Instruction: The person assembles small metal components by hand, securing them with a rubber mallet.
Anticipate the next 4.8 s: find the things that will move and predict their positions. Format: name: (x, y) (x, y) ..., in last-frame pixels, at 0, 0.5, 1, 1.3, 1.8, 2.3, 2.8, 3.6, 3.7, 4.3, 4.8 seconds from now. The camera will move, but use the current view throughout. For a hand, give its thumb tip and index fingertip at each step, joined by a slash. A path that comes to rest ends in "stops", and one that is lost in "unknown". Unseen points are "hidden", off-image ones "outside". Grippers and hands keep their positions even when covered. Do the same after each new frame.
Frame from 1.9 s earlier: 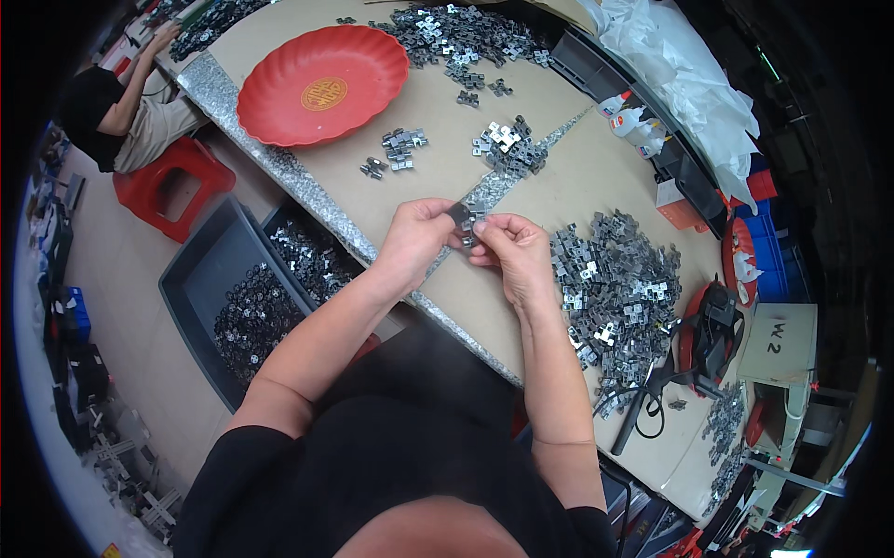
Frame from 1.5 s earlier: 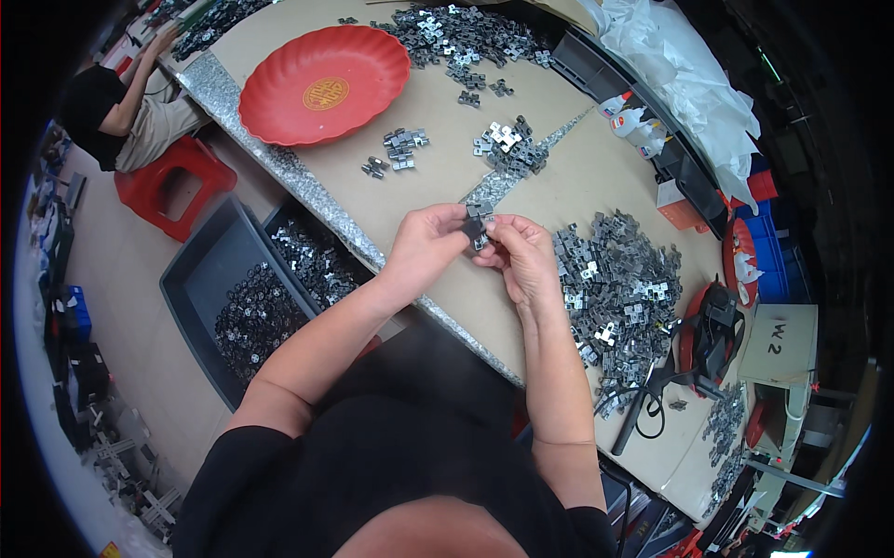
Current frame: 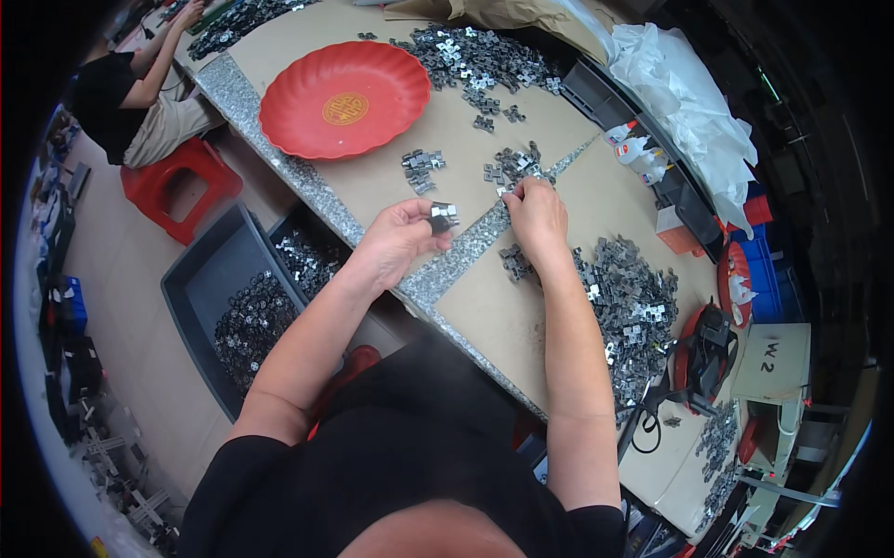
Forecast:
small metal hinge plate: (443, 216) (463, 212) (480, 229) (482, 230) (497, 240) (508, 265) (510, 275) (510, 275) (510, 275) hidden hidden
small metal hinge plate: (508, 191) (511, 211) (485, 246) (486, 249) (495, 252) (512, 274) (513, 283) (513, 283) (513, 283) hidden hidden
small metal hinge plate: hidden hidden hidden hidden hidden hidden (410, 199) (464, 213) (475, 219) (490, 230) (491, 239)
small metal hinge plate: hidden hidden hidden hidden hidden hidden (529, 210) (524, 213) (521, 235) (505, 254) (505, 253)
left hand: (441, 230)/(450, 214) (457, 213)/(469, 213) (475, 224)/(483, 232) (478, 227)/(487, 234) (487, 257)/(503, 245) (419, 200)/(435, 177) (395, 205)/(411, 186) (457, 225)/(468, 206) (465, 230)/(475, 210) (480, 246)/(496, 225) (489, 238)/(503, 231)
right hand: (512, 197)/(524, 189) (518, 209)/(528, 200) (496, 245)/(497, 231) (497, 246)/(494, 235) (507, 248)/(502, 248) (524, 267)/(521, 257) (535, 213)/(548, 215) (525, 220)/(523, 207) (522, 238)/(518, 217) (512, 258)/(510, 245) (507, 265)/(507, 241)

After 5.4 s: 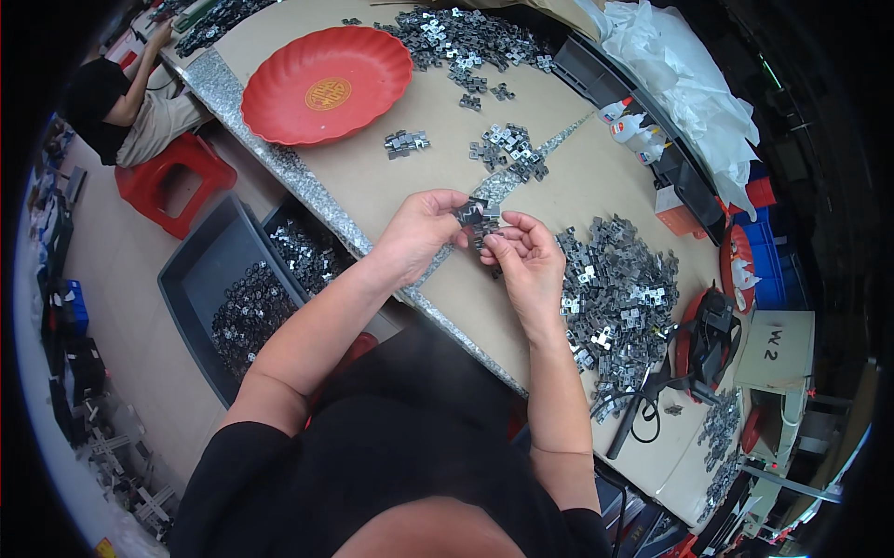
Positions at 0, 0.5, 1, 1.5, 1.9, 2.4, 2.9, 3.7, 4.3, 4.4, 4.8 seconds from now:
small metal hinge plate: (478, 215) (486, 223) (494, 226) (506, 211) (498, 260) (498, 260) (498, 260) hidden hidden hidden hidden
small metal hinge plate: (485, 237) (484, 241) (491, 242) (505, 224) (501, 269) (501, 269) (501, 269) hidden hidden hidden hidden
small metal hinge plate: hidden hidden hidden hidden hidden (457, 192) (469, 195) (484, 218) (485, 223) (489, 226) (503, 233)
small metal hinge plate: hidden hidden hidden hidden hidden (540, 178) (524, 198) (494, 237) (492, 242) (493, 243) (499, 248)
left hand: (467, 224)/(485, 214) (471, 234)/(490, 221) (483, 248)/(496, 241) (440, 204)/(459, 186) (418, 181)/(436, 163) (453, 192)/(464, 175) (461, 200)/(472, 186) (478, 226)/(492, 210) (477, 229)/(492, 218) (477, 237)/(494, 218) (477, 229)/(487, 208)
right hand: (494, 238)/(500, 218) (497, 238)/(496, 231) (507, 236)/(504, 237) (519, 220)/(516, 219) (546, 216)/(548, 220) (537, 189)/(545, 176) (543, 195)/(554, 193) (504, 236)/(510, 218) (503, 241)/(500, 230) (504, 242)/(502, 231) (514, 247)/(511, 239)

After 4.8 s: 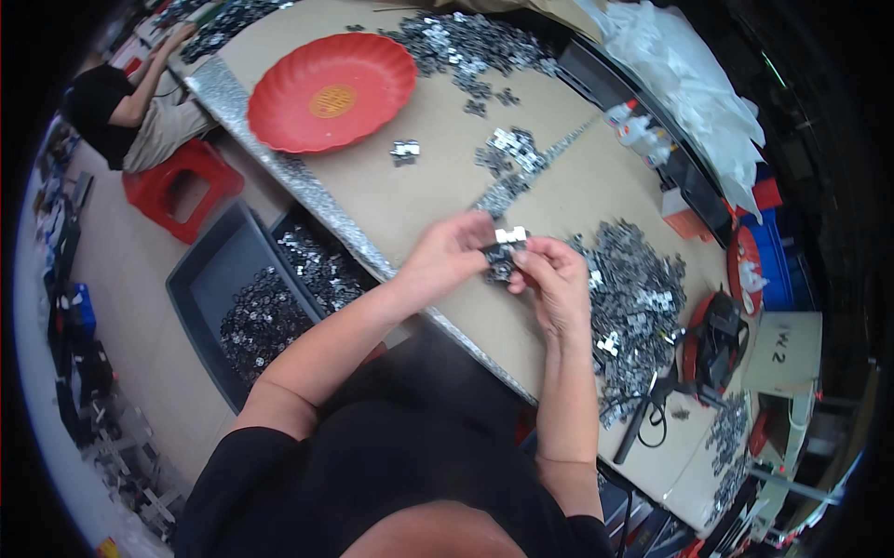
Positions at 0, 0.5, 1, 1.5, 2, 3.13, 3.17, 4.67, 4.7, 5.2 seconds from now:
small metal hinge plate: (510, 239) (507, 232) (504, 269) (504, 269) (504, 269) hidden hidden hidden hidden hidden
small metal hinge plate: (506, 254) (503, 246) (508, 276) (508, 276) (508, 276) hidden hidden hidden hidden hidden
small metal hinge plate: (405, 151) (405, 151) (425, 155) (444, 160) (492, 208) (505, 227) (505, 226) (508, 270) (508, 270) hidden
small metal hinge plate: hidden hidden (515, 186) (516, 187) (506, 225) (501, 241) (501, 241) (512, 277) (512, 277) hidden
small metal hinge plate: hidden hidden hidden hidden (409, 159) (409, 159) (409, 159) (459, 194) (460, 194) (497, 223)
small metal hinge plate: hidden hidden hidden hidden hidden hidden hidden (540, 169) (541, 168) (502, 244)
left hand: (483, 235)/(493, 214) (485, 248)/(502, 241) (403, 166)/(412, 155) (435, 173)/(447, 163) (481, 208)/(495, 210) (493, 248)/(511, 228) (492, 247)/(509, 227) (453, 193)/(463, 187) (456, 193)/(466, 189) (490, 229)/(502, 221)
right hand: (520, 253)/(517, 245) (520, 238)/(514, 236) (566, 213)/(573, 215) (520, 195)/(530, 186) (513, 234)/(518, 216) (514, 240)/(511, 238) (515, 239)/(510, 238) (544, 173)/(547, 158) (546, 174)/(550, 159) (513, 243)/(522, 231)

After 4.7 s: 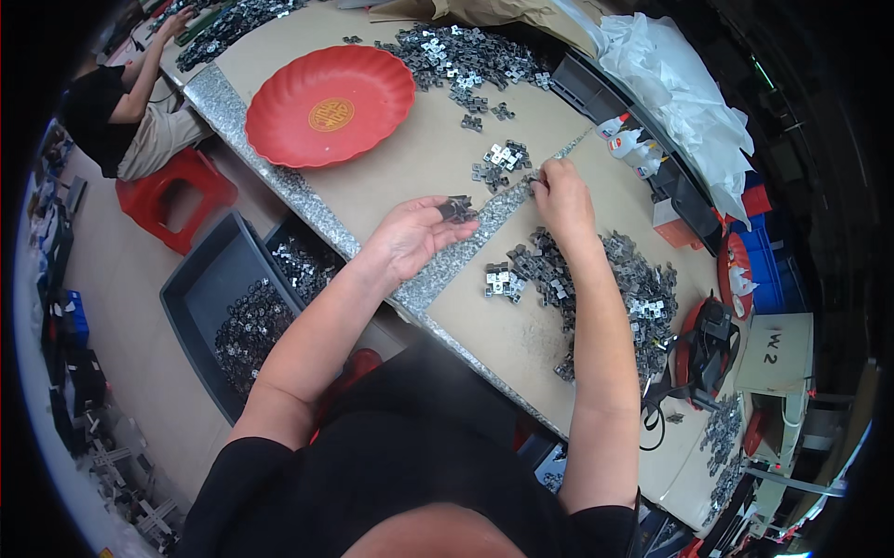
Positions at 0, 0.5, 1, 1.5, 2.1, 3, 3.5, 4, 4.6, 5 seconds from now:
red scalloped plastic plate: (330, 109) (330, 109) (330, 109) (330, 109) (330, 109) (330, 109) (323, 96) (266, 158) (418, 367) (474, 406)
mallet with yellow and black head: (645, 395) (645, 395) (645, 395) (645, 395) (645, 395) (645, 395) (645, 395) (644, 385) (675, 380) (586, 414)
small metal hinge plate: (458, 209) (495, 238) (499, 246) (506, 253) (521, 252) (507, 280) stops
small metal hinge plate: (535, 181) (499, 257) (497, 264) (495, 267) (504, 271) (502, 288) hidden hidden hidden hidden
left hand: (453, 207)/(463, 203) (487, 243)/(498, 235) (486, 252)/(505, 240) (496, 268)/(507, 249) (486, 269)/(508, 264) (506, 155)/(515, 132) (255, 127)/(245, 151) (205, 207)/(215, 186) (349, 348)/(367, 322) (411, 380)/(426, 354)
right hand: (540, 187)/(544, 173) (509, 257)/(519, 244) (509, 264)/(510, 253) (509, 270)/(509, 265) (521, 269)/(522, 265) (569, 288)/(574, 282) (561, 416)/(560, 408) (630, 422)/(643, 416) (643, 400)/(639, 404) (556, 448)/(550, 430)

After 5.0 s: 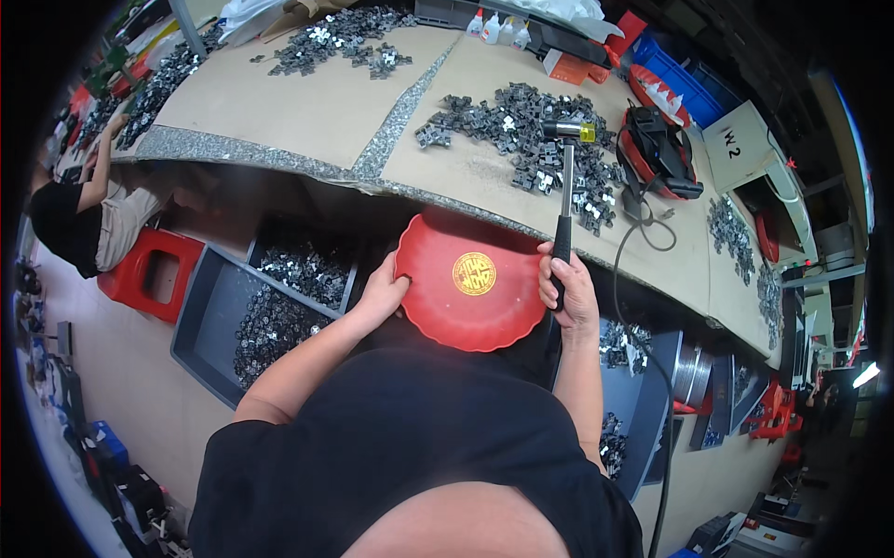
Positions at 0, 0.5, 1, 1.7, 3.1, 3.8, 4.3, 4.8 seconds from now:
mallet with yellow and black head: (564, 215) (521, 253) (525, 238) (536, 243) (552, 246) (532, 247) (535, 249) (542, 245)
assembled metal hinge: hidden hidden (439, 148) (488, 193) (484, 248) hidden hidden hidden
assembled metal hinge: hidden hidden hidden (446, 139) (446, 139) (491, 189) stops
left hand: (406, 280)/(411, 255) (420, 297)/(410, 273) (427, 156)/(420, 131) (458, 193)/(485, 171) (471, 199)/(470, 167) (467, 207)/(480, 166) (469, 213)/(476, 172) (474, 213)/(478, 165)
right hand: (559, 262)/(546, 252) (507, 295)/(506, 290) (509, 284)/(507, 281) (544, 294)/(550, 270) (557, 298)/(563, 268) (543, 299)/(549, 273) (545, 302)/(553, 274) (549, 298)/(556, 267)

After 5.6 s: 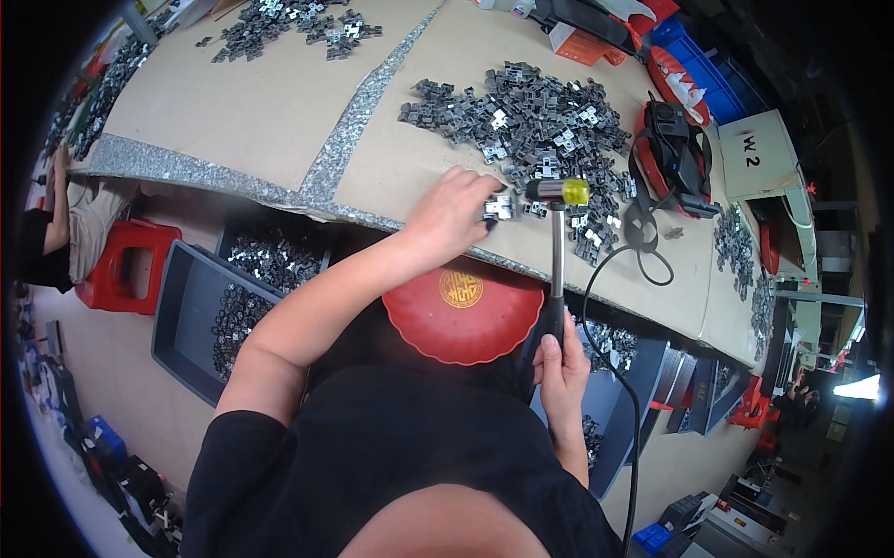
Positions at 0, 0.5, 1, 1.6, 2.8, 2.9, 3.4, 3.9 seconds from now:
mallet with yellow and black head: (557, 282) (518, 282) (586, 288) (564, 286) (574, 281) (586, 280) (571, 281) (567, 280)
assembled metal hinge: (499, 206) (465, 211) (481, 267) (460, 292) stops
assembled metal hinge: hidden (539, 203) (539, 203) (500, 205) (483, 288) stops
left hand: (478, 222)/(496, 188) (447, 227)/(458, 174) (453, 272)/(477, 227) (476, 210)/(495, 186) (468, 286)/(496, 255) (477, 235)/(496, 207) (489, 210)/(500, 187) (478, 204)/(497, 181)
right hand: (552, 340)/(562, 306) (528, 343)/(537, 310) (566, 345)/(583, 312) (558, 344)/(569, 312) (558, 345)/(572, 310) (570, 337)/(582, 305) (563, 336)/(571, 306) (558, 337)/(566, 306)

